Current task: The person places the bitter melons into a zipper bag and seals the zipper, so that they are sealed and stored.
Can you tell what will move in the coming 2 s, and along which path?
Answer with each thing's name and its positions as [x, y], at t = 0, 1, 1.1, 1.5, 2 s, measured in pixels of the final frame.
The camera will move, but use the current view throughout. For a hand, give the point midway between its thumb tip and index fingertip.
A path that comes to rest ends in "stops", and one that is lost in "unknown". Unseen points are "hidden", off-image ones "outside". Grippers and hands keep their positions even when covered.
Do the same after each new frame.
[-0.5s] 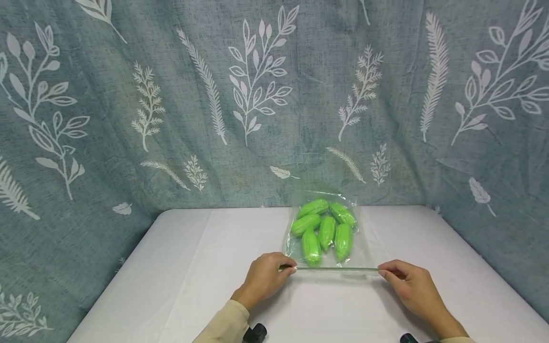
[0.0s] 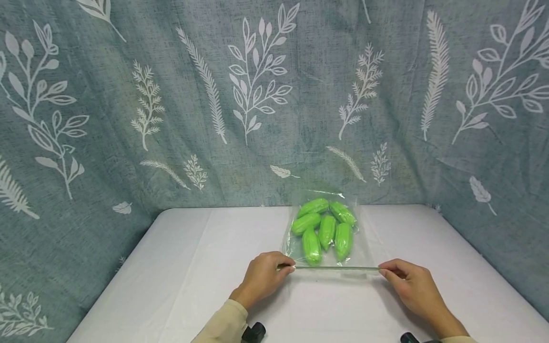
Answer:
left hand: [300, 263] [291, 261] stops

